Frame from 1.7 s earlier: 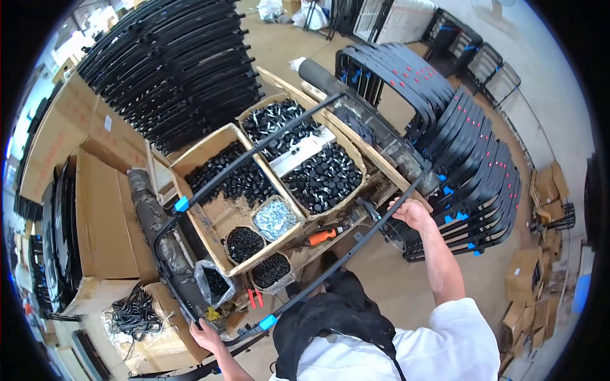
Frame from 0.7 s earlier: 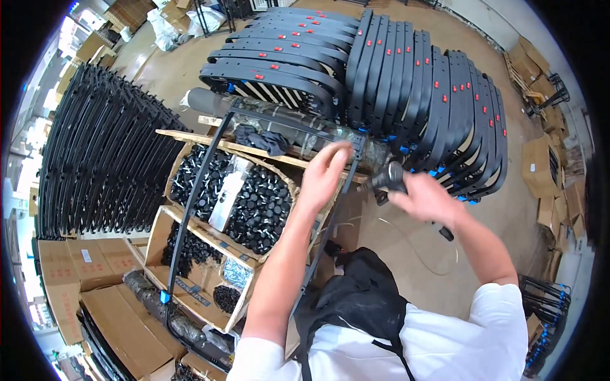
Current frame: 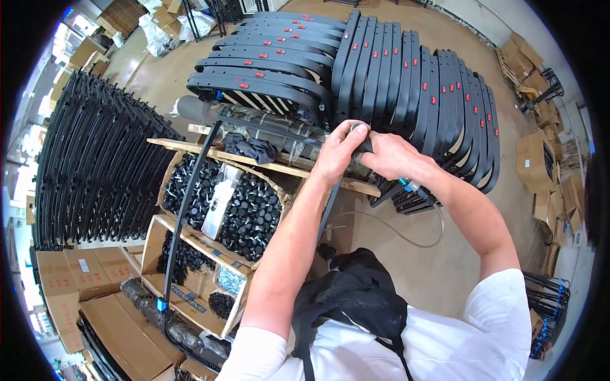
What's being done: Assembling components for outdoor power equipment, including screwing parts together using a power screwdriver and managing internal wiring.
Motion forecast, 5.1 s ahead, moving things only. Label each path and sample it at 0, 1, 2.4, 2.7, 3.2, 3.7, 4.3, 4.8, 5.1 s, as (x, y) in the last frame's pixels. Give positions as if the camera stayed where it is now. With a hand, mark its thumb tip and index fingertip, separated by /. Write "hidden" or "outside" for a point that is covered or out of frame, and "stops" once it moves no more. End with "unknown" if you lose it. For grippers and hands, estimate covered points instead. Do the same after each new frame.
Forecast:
pneumatic drill with air hose: (365, 143) (249, 101) (203, 100) (177, 119) (151, 223) (155, 221) (158, 221) (154, 224) (176, 247)
left hand: (365, 129)/(370, 129) (244, 80)/(254, 81) (194, 88)/(200, 87) (164, 111)/(172, 109) (136, 219)/(141, 213) (140, 221)/(146, 215) (143, 220)/(148, 215) (137, 221)/(143, 217) (159, 241)/(168, 233)
right hand: (365, 159)/(377, 151) (257, 113)/(273, 115) (212, 110)/(216, 110) (186, 133)/(194, 129) (157, 233)/(167, 226) (161, 231)/(170, 221) (166, 231)/(173, 226) (164, 232)/(169, 225) (190, 255)/(201, 239)

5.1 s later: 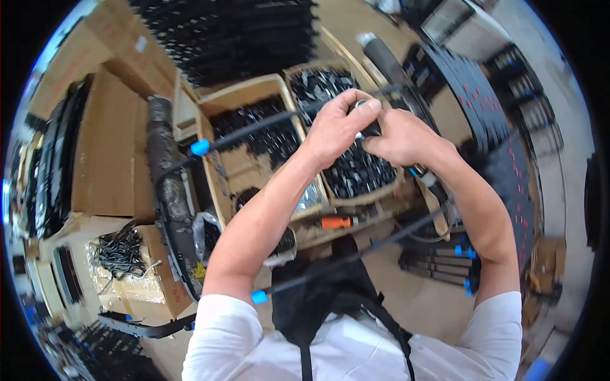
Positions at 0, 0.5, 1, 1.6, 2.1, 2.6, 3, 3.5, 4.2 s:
pneumatic drill with air hose: (371, 126) (395, 260) (388, 262) (390, 258) (403, 258) (276, 231) (227, 203) (227, 198) (225, 194)
left hand: (375, 106)/(377, 110) (401, 251)/(402, 250) (394, 254)/(395, 251) (398, 247)/(398, 244) (411, 259)/(407, 252) (262, 205)/(280, 213) (216, 187)/(220, 197) (216, 182)/(218, 193) (218, 177)/(211, 189)
right hand: (373, 145)/(387, 145) (393, 276)/(403, 271) (388, 277)/(396, 259) (390, 273)/(397, 265) (397, 278)/(397, 262) (294, 248)/(280, 214) (241, 215)/(227, 188) (240, 210)/(229, 183) (236, 206)/(226, 176)

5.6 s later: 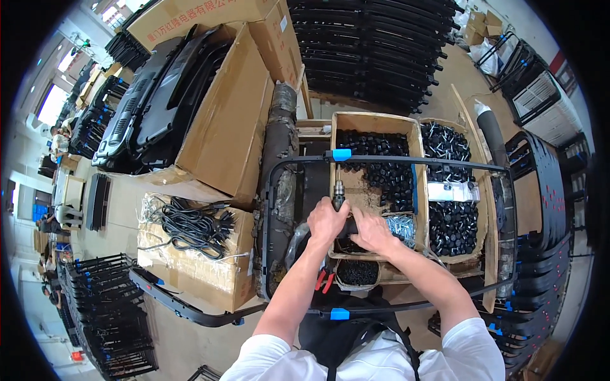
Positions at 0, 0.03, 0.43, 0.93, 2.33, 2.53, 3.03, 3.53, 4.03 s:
pneumatic drill with air hose: (344, 217) (346, 217) (349, 218) (348, 214) (349, 210) (349, 209) (350, 216) (348, 326) (330, 339)
left hand: (346, 202)/(328, 207) (348, 202)/(330, 207) (352, 201)/(334, 206) (352, 199)/(334, 203) (353, 193)/(335, 197) unknown
right hand: (352, 237)/(353, 214) (354, 236)/(356, 212) (358, 233)/(362, 210) (357, 232)/(361, 207) (359, 227)/(357, 208) (359, 228)/(358, 209) (359, 234)/(358, 214) (360, 346)/(356, 328) (338, 355)/(338, 335)

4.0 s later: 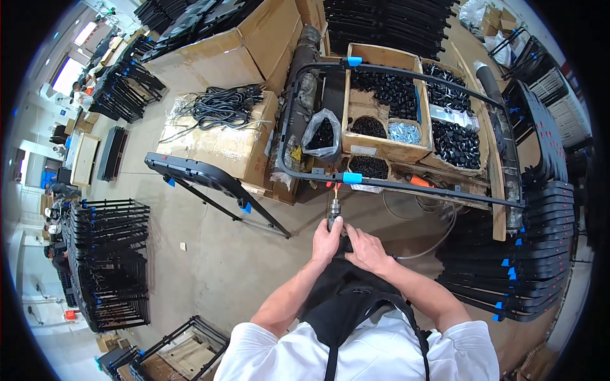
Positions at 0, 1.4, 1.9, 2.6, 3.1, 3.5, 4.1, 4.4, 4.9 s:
pneumatic drill with air hose: (339, 231) (340, 225) (338, 228) (350, 230) (353, 226) (354, 224) (353, 227) (351, 230) (395, 245)
left hand: (339, 218)/(336, 228) (340, 210)/(334, 217) (338, 214)/(333, 222) (351, 214)/(345, 222) (354, 211)/(346, 217) (354, 208)/(346, 213) (355, 212)/(347, 218) (353, 217)/(346, 223) (390, 233)/(386, 233)
right hand: (347, 255)/(349, 225) (344, 246)/(345, 227) (343, 250)/(344, 231) (356, 252)/(363, 224) (358, 249)/(368, 216) (360, 246)/(368, 213) (359, 249)/(360, 229) (360, 252)/(359, 234) (394, 264)/(405, 243)

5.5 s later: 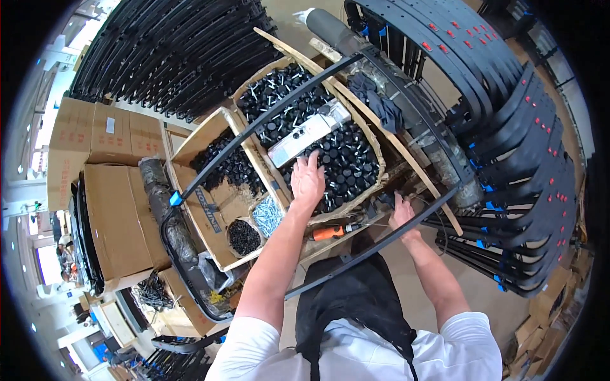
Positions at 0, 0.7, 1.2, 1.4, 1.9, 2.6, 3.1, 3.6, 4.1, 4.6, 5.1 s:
black round threaded foot: hidden (328, 144) (340, 50) (345, 55) (349, 54) (356, 56) (349, 54) (350, 55) (350, 53) (349, 52) hidden
black round threaded foot: hidden hidden (339, 158) (349, 170) (435, 193) (462, 193) (463, 186) (462, 191) stops
left hand: (319, 171)/(313, 155) (330, 149)/(331, 139) (346, 53)/(345, 46) (348, 56)/(346, 51) (350, 56)/(354, 47) (349, 54)/(354, 49) (351, 52)/(354, 47) (353, 54)/(353, 48) (350, 50)/(353, 45) (354, 56)/(353, 43) (332, 40)/(312, 29)
right hand: (393, 216)/(396, 192) (360, 158)/(359, 151) (344, 166)/(339, 160) (354, 179)/(351, 171) (436, 202)/(433, 188) (461, 201)/(463, 187) (459, 187)/(466, 183) (458, 191)/(475, 185) (470, 206)/(472, 201) (455, 195)/(466, 189) (457, 188)/(468, 194)

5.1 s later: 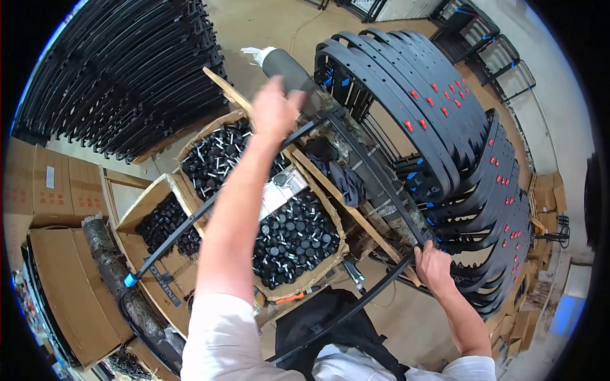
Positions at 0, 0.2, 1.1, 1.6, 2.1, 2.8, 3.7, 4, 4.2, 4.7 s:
black tubular metal frame with blue clips: (210, 203) (210, 203) (210, 203) (210, 203) (210, 203) (210, 203) (197, 203) stops
black round threaded foot: hidden hidden hidden (244, 192) (263, 251) (259, 320) (303, 341) (307, 340) (304, 340) (316, 334)
black round threaded foot: hidden hidden hidden (257, 179) (241, 196) (188, 202) (187, 200) (182, 197) (179, 199) (184, 197)
left hand: (300, 97)/(278, 79) (306, 111)/(290, 88) (271, 195)/(266, 190) (253, 196)/(249, 193) (252, 250)/(258, 241) (257, 326)/(259, 313) (312, 351)/(308, 341) (316, 351)/(318, 340) (312, 347)/(312, 336) (324, 342)/(323, 334)
right hand: (418, 250)/(428, 253) (419, 252)/(430, 253) (391, 248)/(396, 241) (249, 180)/(254, 174) (242, 207)/(233, 194) (181, 207)/(192, 194) (189, 202)/(187, 196) (182, 205)/(187, 191) (177, 203)/(189, 188) (181, 202)/(196, 183)

